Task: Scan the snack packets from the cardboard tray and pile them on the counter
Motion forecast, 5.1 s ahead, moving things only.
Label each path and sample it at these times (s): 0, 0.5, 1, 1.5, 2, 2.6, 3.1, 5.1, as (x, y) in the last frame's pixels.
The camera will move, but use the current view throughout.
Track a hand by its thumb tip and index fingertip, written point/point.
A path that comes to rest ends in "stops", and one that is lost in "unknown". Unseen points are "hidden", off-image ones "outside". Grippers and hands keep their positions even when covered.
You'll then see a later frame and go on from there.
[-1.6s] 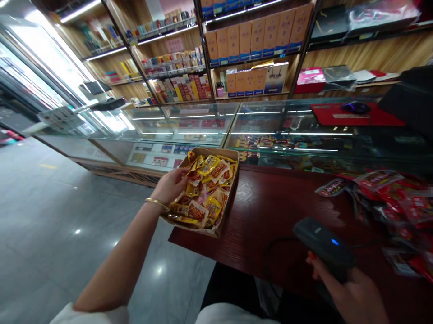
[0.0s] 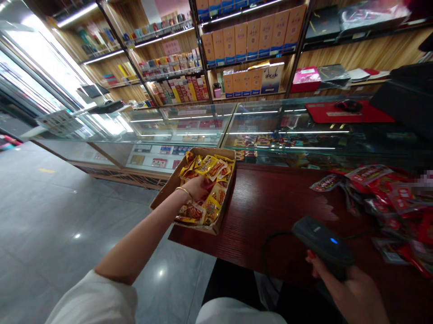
black handheld barcode scanner: (323, 244) (333, 241) (319, 231) (314, 231) (317, 231) (363, 253) (322, 236) hidden
red snack packet with yellow label: (207, 184) (249, 197) (261, 186) (260, 182) (258, 183) hidden hidden hidden
left hand: (205, 191)/(208, 185) (246, 184)/(257, 192) (267, 186)/(264, 179) (259, 178)/(260, 174) (259, 181)/(259, 178) (351, 171)/(348, 168) (190, 197)/(192, 195) (181, 184)/(177, 172)
right hand: (312, 262)/(309, 260) (316, 254)/(317, 259) (311, 242)/(308, 246) (305, 241)/(304, 249) (312, 243)/(308, 247) (348, 259)/(342, 267) (310, 251)/(308, 253) unknown

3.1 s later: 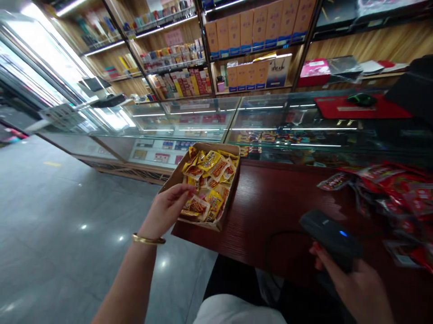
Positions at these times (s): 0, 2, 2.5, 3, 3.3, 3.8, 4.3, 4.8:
black handheld barcode scanner: (332, 238) hidden hidden (338, 246) (340, 242) (345, 236) (344, 231) (336, 229)
red snack packet with yellow label: hidden (212, 208) (216, 212) (256, 195) (281, 191) (266, 180) (271, 184) (274, 182)
left hand: (195, 193)/(197, 192) (186, 180)/(180, 168) (213, 211)/(219, 202) (245, 207)/(253, 196) (279, 181)/(279, 182) (276, 180)/(269, 176) (267, 175)/(271, 175) (269, 173)/(272, 175)

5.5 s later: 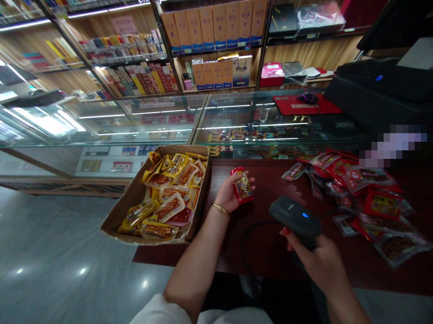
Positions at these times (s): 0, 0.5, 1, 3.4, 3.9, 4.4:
black handheld barcode scanner: (296, 220) (293, 218) (293, 219) hidden (307, 230) (300, 223)
red snack packet with yellow label: (179, 217) (179, 217) (179, 217) (171, 199) (235, 193) (247, 180)
left hand: (243, 174)/(248, 174) (240, 176)/(240, 167) (238, 174)/(240, 166) (170, 204)/(178, 200) (233, 196)/(227, 180) (247, 187)/(248, 181)

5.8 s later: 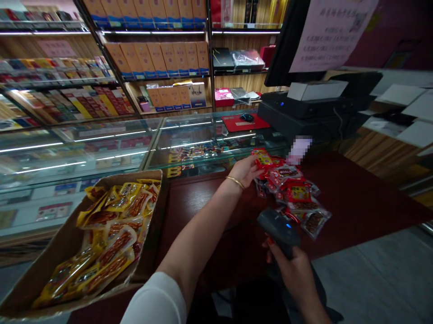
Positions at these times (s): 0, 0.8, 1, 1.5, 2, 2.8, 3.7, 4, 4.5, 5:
black handheld barcode scanner: (279, 230) (245, 232) (247, 232) (251, 234) (253, 235) (250, 232) (245, 234) (243, 234) (266, 231) (268, 232)
red snack packet with yellow label: hidden hidden hidden (108, 246) (111, 242) (91, 231) (190, 196) (189, 195) (232, 185) (226, 182)
left hand: (257, 160)/(255, 159) (126, 269)/(133, 259) (132, 268)/(138, 250) (98, 242)/(106, 235) (96, 236)/(100, 235) (97, 236)/(96, 232) (187, 195)/(190, 194) (187, 196)/(189, 193) (231, 188)/(229, 187) (228, 200)/(226, 193)
right hand: (267, 240)/(265, 249) (234, 250)/(238, 251) (237, 250)/(240, 252) (241, 252)/(243, 253) (242, 252)/(244, 254) (239, 250)/(242, 254) (236, 247)/(239, 252) (235, 246)/(238, 250) (258, 242)/(256, 248) (261, 245)/(259, 252)

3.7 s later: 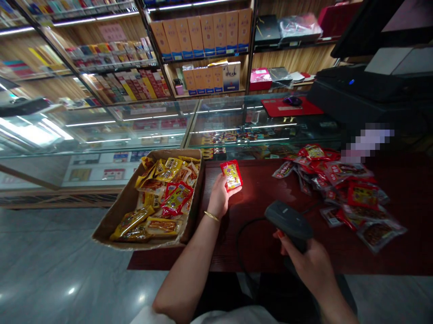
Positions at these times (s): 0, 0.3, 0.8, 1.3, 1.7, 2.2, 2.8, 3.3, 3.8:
black handheld barcode scanner: (290, 223) (286, 222) (317, 225) (318, 227) (294, 224) (295, 228) (297, 226) (281, 225) (281, 224)
red snack packet with yellow label: (231, 176) (230, 174) (283, 170) (277, 165) (272, 160) stops
red snack packet with yellow label: (178, 196) (178, 196) (178, 196) (178, 196) (178, 196) (174, 193) (241, 184) (233, 185) (233, 183)
left hand: (227, 174)/(229, 174) (227, 174)/(228, 172) (279, 174)/(274, 172) (276, 185)/(272, 177) (151, 217)/(155, 212) (168, 205)/(170, 198) (238, 173)/(231, 173) (238, 176)/(234, 176) (230, 174)/(229, 172)
right hand: (280, 234)/(278, 239) (278, 232)/(277, 237) (308, 234)/(300, 240) (309, 238)/(302, 245) (283, 239)/(280, 240) (283, 243)/(280, 243) (286, 238)/(283, 240) (276, 238)/(274, 233) (279, 236)/(276, 235)

